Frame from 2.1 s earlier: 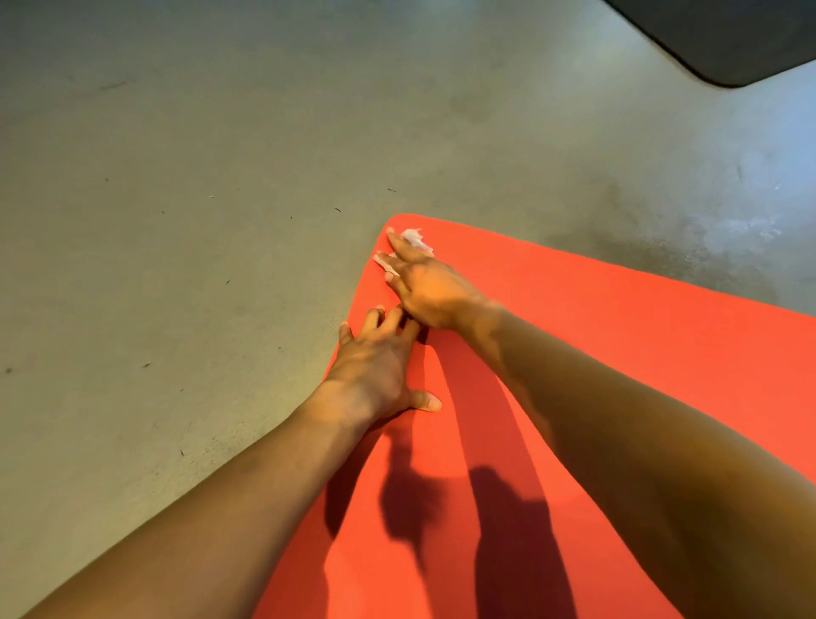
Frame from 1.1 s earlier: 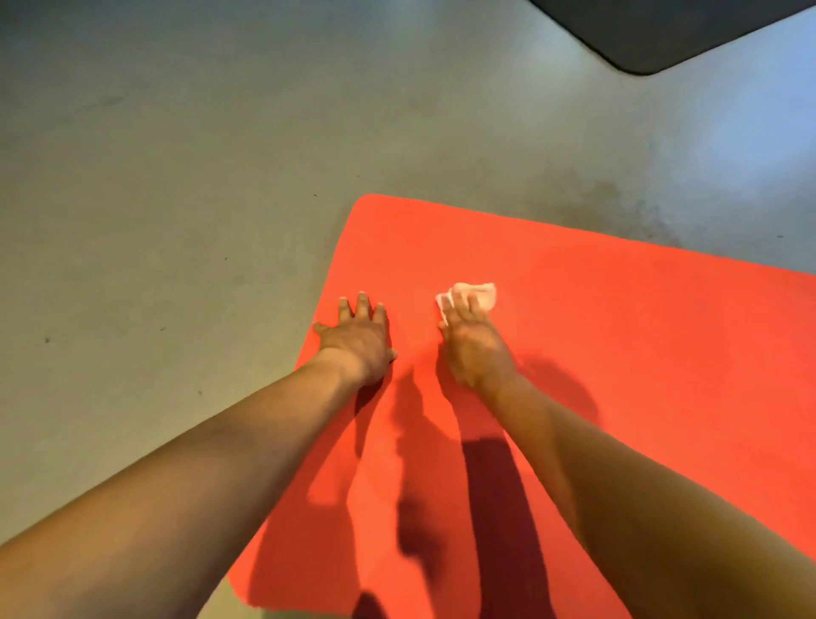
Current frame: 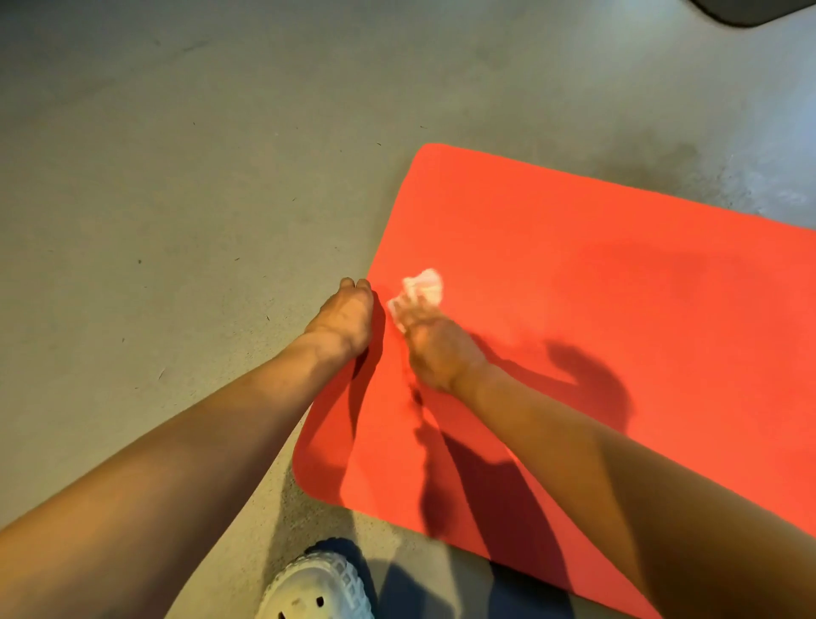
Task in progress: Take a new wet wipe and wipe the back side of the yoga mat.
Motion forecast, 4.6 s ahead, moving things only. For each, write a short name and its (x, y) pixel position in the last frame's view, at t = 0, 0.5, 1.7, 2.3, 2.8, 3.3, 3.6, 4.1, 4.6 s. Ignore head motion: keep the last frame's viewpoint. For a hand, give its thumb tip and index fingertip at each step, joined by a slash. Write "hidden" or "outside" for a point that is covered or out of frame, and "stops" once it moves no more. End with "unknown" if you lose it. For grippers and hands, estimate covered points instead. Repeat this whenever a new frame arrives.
white wet wipe: (418, 294) (517, 278) (438, 316) (408, 331) (389, 348) (502, 314) (464, 343) (517, 347) (582, 343)
left hand: (357, 321)/(362, 303) (369, 285)/(371, 279) (371, 320)/(362, 293) (356, 335)/(349, 307) (359, 335)/(351, 304) (391, 315)/(391, 296) (434, 321)/(437, 297) (446, 336)/(453, 302) (461, 340)/(471, 301)
right hand: (415, 339)/(399, 306) (484, 317)/(486, 279) (417, 370)/(403, 331) (402, 389)/(375, 349) (404, 393)/(368, 364) (495, 346)/(481, 334) (460, 390)/(444, 369) (505, 402)/(487, 374) (566, 383)/(554, 358)

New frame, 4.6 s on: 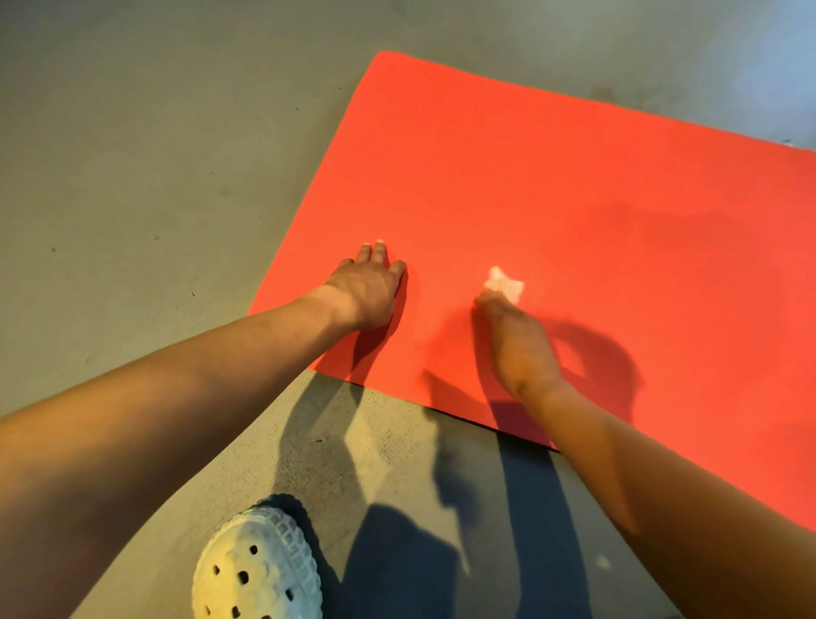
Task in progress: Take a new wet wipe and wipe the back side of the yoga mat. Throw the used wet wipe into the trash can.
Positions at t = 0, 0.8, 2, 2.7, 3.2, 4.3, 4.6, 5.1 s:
white wet wipe: (502, 286) (423, 387) (530, 293) (511, 289) (523, 266) (503, 287) (519, 275) (746, 181)
left hand: (388, 296)/(397, 257) (413, 300)/(405, 253) (422, 309)/(412, 265) (454, 320)/(453, 294) (467, 313)/(452, 295) (417, 260)/(388, 240) (515, 251)/(512, 260) (738, 181)/(735, 181)
right hand: (490, 326)/(479, 304) (430, 394)/(416, 387) (536, 309)/(537, 309) (509, 303)/(499, 299) (526, 287)/(514, 281) (513, 315)/(498, 309) (527, 285)/(520, 272) (752, 214)/(760, 195)

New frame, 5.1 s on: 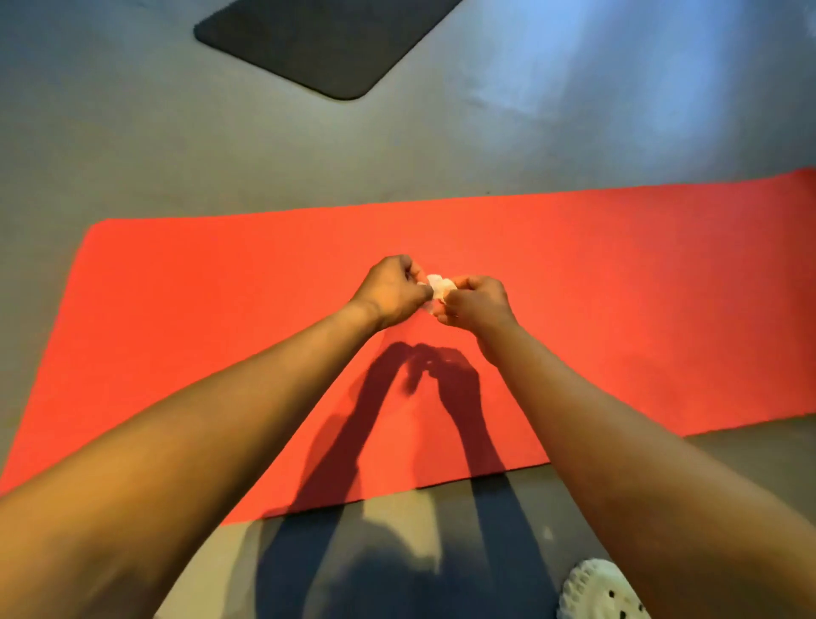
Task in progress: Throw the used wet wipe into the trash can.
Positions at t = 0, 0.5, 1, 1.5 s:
white wet wipe: (439, 288) (712, 408) outside outside
left hand: (434, 290)/(430, 294) (684, 394)/(687, 391) outside outside
right hand: (455, 302)/(449, 294) (704, 395)/(710, 400) outside outside

